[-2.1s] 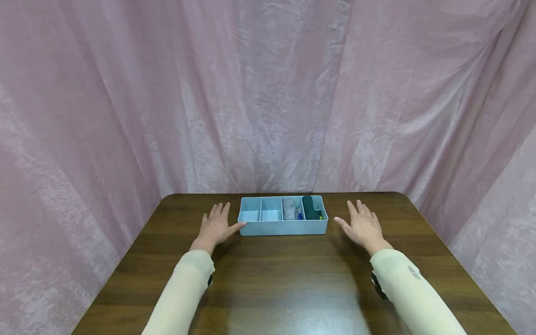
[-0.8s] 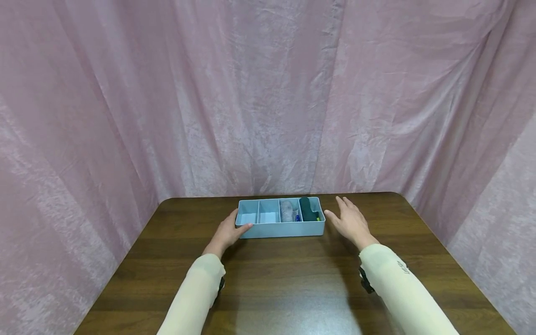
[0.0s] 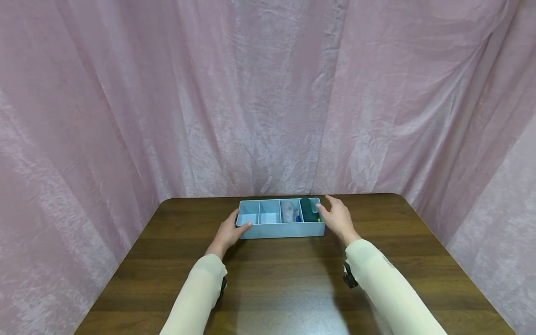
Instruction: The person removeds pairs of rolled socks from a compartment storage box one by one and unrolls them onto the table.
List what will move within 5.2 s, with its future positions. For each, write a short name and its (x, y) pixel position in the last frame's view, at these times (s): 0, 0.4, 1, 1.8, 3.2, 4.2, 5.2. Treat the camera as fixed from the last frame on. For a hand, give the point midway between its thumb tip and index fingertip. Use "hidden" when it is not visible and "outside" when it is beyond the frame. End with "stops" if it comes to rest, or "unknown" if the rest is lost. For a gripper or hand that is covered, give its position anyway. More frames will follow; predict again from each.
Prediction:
right hand: (319, 200) (313, 201) (310, 202) (306, 206) (306, 215) (307, 203) (304, 205)

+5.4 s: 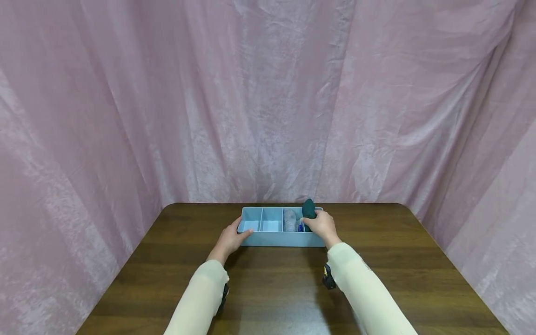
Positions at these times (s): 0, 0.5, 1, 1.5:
left hand: (245, 222) (244, 221) (255, 212) (269, 209)
right hand: (305, 216) (306, 212) (308, 206) (311, 204)

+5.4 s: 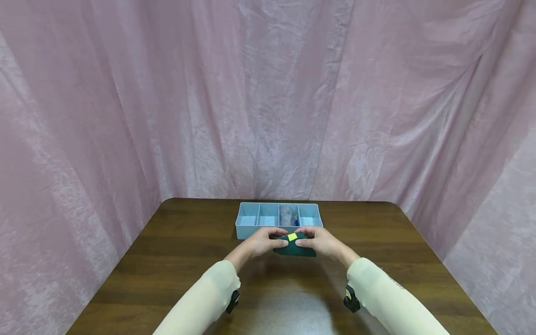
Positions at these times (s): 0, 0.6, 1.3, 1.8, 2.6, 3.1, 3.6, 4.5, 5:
pair of dark green socks: (293, 246) (296, 257) (297, 271) (297, 271) (301, 281) stops
left hand: (286, 238) (286, 252) (288, 270) (287, 269) (286, 268) (286, 267) (284, 272) (285, 284) (287, 288)
right hand: (292, 237) (298, 251) (301, 265) (301, 266) (306, 263) (306, 263) (305, 263) (304, 260) (305, 259)

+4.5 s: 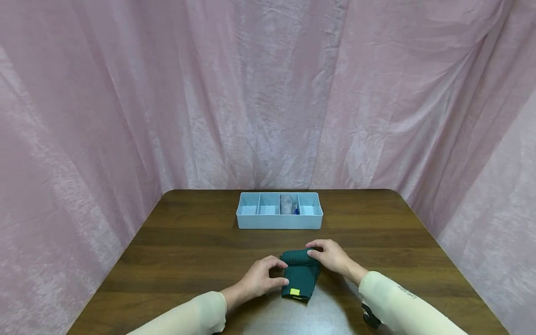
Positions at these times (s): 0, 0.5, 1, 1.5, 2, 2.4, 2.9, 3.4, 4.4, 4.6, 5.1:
left hand: (286, 272) (287, 276) (287, 280) (287, 282) (286, 282) (287, 282) (287, 283) (286, 284) (286, 286) stops
right hand: (304, 248) (305, 248) (305, 247) (299, 253) (300, 249) (300, 244) (298, 248) (299, 243) (298, 242) (299, 240) (306, 236)

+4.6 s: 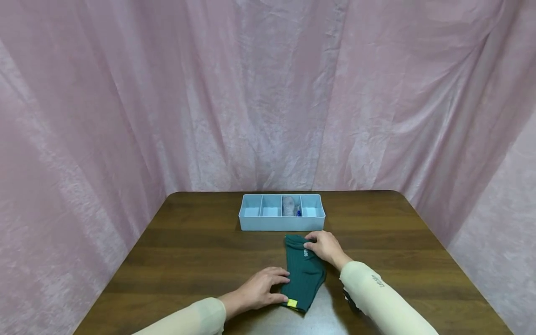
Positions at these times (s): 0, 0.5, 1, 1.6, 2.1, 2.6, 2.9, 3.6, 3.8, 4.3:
left hand: (287, 288) (287, 291) (286, 294) (285, 294) (286, 294) (285, 295) (282, 294) (271, 288) (272, 287) (276, 293)
right hand: (302, 242) (308, 237) (304, 240) (301, 237) (302, 241) (302, 243) (304, 244) (312, 250) (310, 246) (306, 250)

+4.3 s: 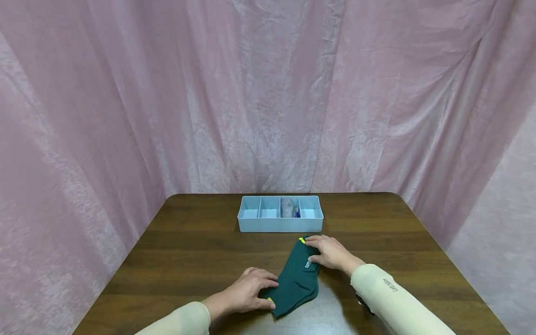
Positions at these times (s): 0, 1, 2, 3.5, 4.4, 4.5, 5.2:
pair of dark green socks: (296, 279) (289, 276) (289, 276) (291, 275) (292, 269) stops
left hand: (275, 294) (260, 278) (262, 280) (264, 271) (264, 260) (264, 259) (268, 252)
right hand: (304, 250) (311, 257) (313, 261) (316, 263) (318, 269) (319, 270) (320, 280)

